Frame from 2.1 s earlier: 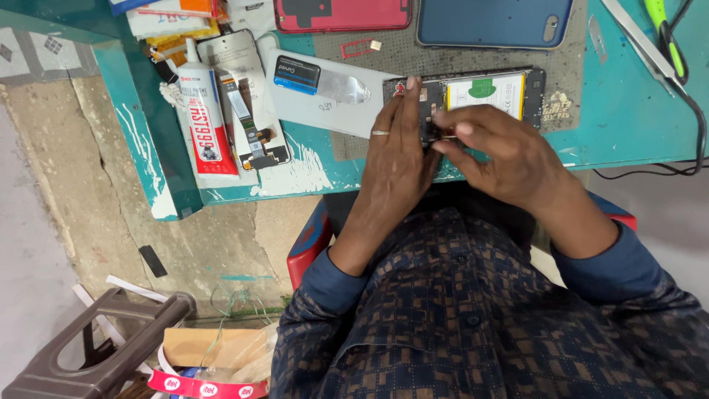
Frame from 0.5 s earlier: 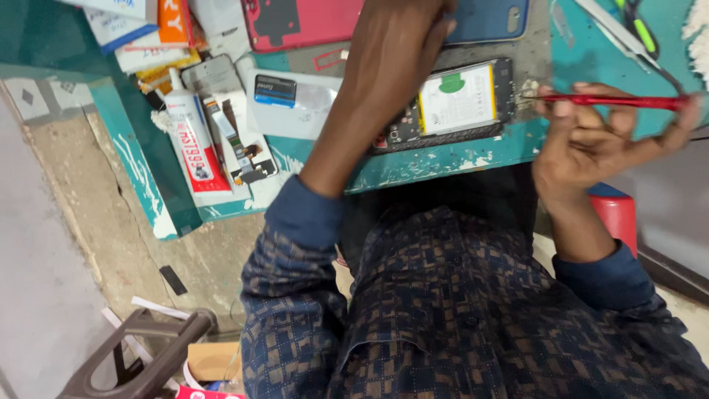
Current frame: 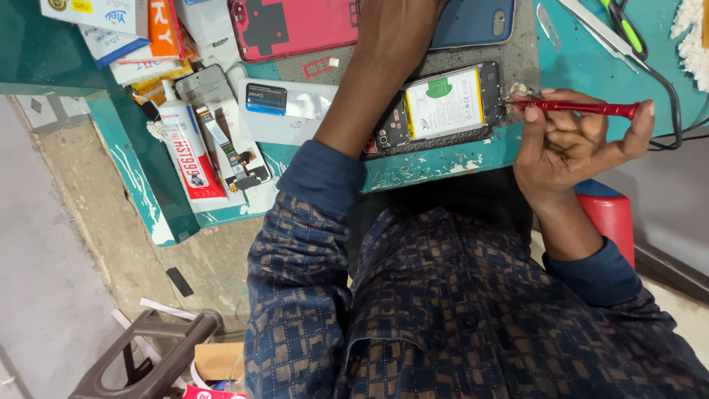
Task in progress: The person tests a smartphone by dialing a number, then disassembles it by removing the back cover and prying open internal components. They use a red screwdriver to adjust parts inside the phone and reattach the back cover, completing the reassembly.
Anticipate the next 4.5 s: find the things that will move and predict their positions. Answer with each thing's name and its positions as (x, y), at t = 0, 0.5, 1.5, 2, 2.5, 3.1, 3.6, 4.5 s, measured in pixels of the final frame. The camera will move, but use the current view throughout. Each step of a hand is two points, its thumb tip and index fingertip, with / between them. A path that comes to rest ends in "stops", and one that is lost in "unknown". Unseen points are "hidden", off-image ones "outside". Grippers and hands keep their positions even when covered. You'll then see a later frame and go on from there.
red precision screwdriver: (576, 107) (587, 100) (456, 115) (426, 114) (395, 148) (394, 146) (389, 144) (392, 154)
right hand: (539, 108)/(647, 116) (545, 105)/(666, 107) (424, 137)/(521, 84) (411, 144)/(459, 83) (397, 158)/(391, 135) (397, 157)/(391, 137) (398, 156)/(388, 138) (394, 162)/(384, 142)

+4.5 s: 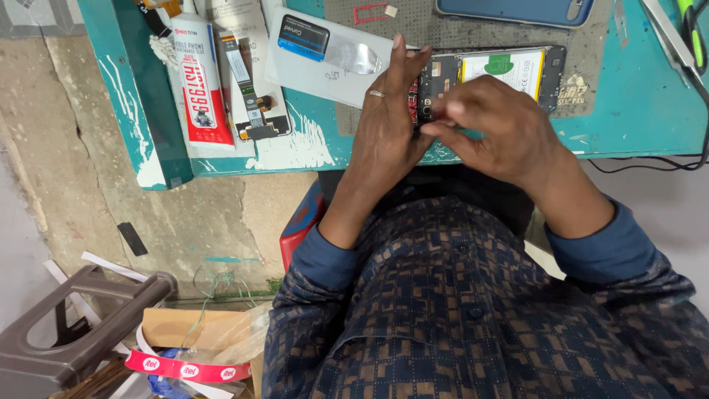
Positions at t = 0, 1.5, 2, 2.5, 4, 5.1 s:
red precision screwdriver: (443, 122) (642, 93) (640, 91) (645, 91) (552, 99) (438, 47)
right hand: (435, 133)/(449, 104) (604, 93)/outside (599, 95)/outside (606, 92)/outside (505, 115)/(626, 66) (428, 60)/(454, 28)

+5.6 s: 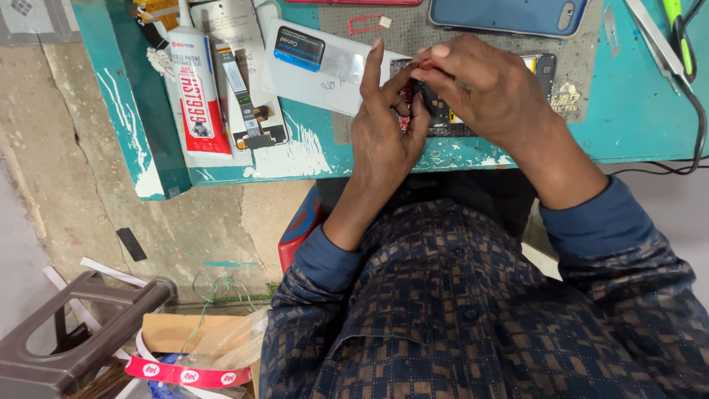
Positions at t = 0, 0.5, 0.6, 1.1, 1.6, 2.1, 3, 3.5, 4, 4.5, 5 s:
red precision screwdriver: (428, 63) (427, 51) (429, 52) (424, 57) (416, 63) (416, 65) (669, 96) (650, 102) (655, 98) (572, 139) (554, 142)
left hand: (419, 94)/(374, 46) (424, 102)/(381, 56) (425, 104)/(399, 65) (434, 129)/(444, 103) (434, 129)/(443, 108) (435, 127)/(444, 105) (485, 27)/(485, 9) unknown
right hand: (422, 78)/(440, 46) (428, 75)/(442, 37) (425, 75)/(441, 31) (413, 81)/(430, 38) (421, 78)/(435, 45) (414, 80)/(423, 46) (625, 99)/outside (603, 103)/outside (604, 104)/outside (521, 146)/(665, 135) (506, 151)/(634, 128)

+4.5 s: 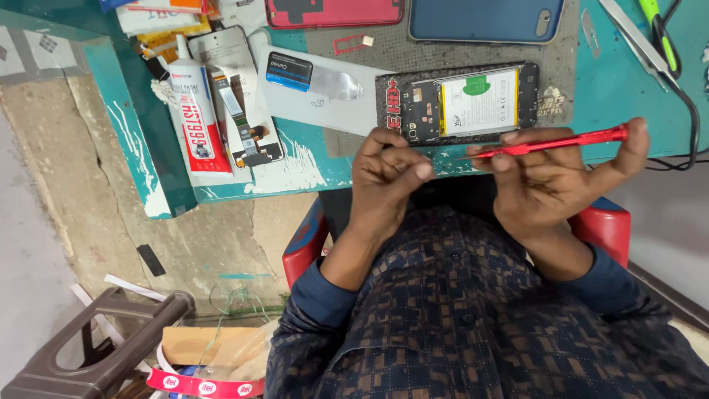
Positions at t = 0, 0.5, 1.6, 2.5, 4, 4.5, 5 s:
red precision screwdriver: (548, 144) (532, 148) (457, 66) (440, 68) (442, 63) (547, 81) (653, 99)
left hand: (425, 165)/(405, 142) (438, 171)/(417, 134) (427, 94)/(409, 47) (424, 105)/(405, 62) (427, 107)/(383, 58) (425, 107)/(392, 61) (447, 23)/(443, 15)
right hand: (503, 153)/(633, 137) (488, 158)/(604, 131) (440, 80)/(472, 36) (440, 87)/(459, 60) (427, 72)/(452, 35) (426, 92)/(429, 63) (607, 95)/outside

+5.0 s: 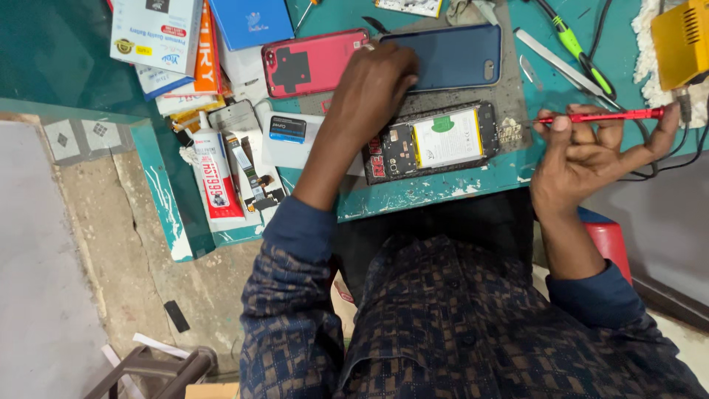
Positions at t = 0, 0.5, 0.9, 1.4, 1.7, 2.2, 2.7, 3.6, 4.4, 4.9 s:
red precision screwdriver: (598, 116) (584, 117) (584, 117) (581, 115) (594, 112) (507, 141) (501, 140) (481, 142) (383, 154) (383, 167)
left hand: (413, 77)/(408, 71) (432, 79)/(428, 76) (431, 65)/(425, 65) (431, 71)/(428, 73) (429, 82)/(422, 78) (435, 189)/(419, 178) (432, 190)/(417, 178) (436, 194)/(419, 178) (382, 174)/(351, 155) (388, 188)/(362, 168)
right hand: (561, 117)/(685, 108) (549, 122)/(657, 119) (550, 125)/(652, 121) (548, 122)/(651, 115) (556, 125)/(668, 112) (479, 159)/(562, 116) (479, 158)/(557, 115) (464, 165)/(520, 105) (388, 170)/(381, 139) (394, 181)/(385, 158)

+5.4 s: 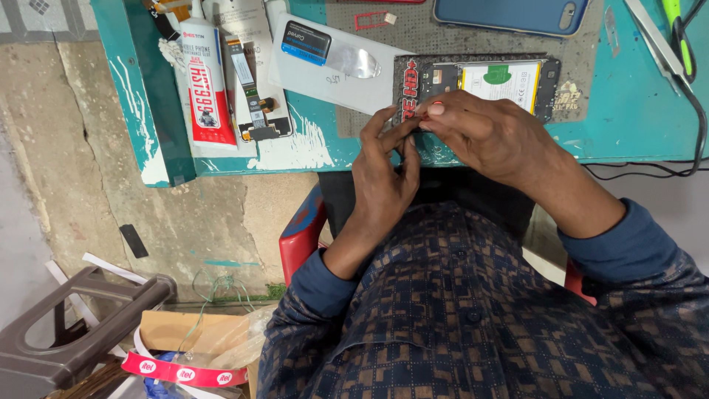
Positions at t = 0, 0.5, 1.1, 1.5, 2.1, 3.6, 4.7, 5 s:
red precision screwdriver: (425, 114) (421, 117) (420, 113) (424, 103) hidden (629, 41) stops
opened black smartphone with exposed battery: (491, 90) (491, 90) (491, 90) (491, 90) (491, 90) (491, 90) (486, 89) (465, 92)
left hand: (411, 138)/(390, 110) (412, 139)/(383, 108) (504, 191)/(489, 152) (512, 192)/(485, 145) (504, 189)/(498, 157) (474, 136)/(462, 70) (470, 143)/(452, 71) (435, 131)/(403, 68)
right hand: (428, 131)/(440, 102) (432, 131)/(429, 114) (430, 133)/(425, 114) (425, 129)/(432, 97) (426, 141)/(409, 115) (536, 110)/(562, 79) (501, 130)/(525, 94) (484, 133)/(505, 101)

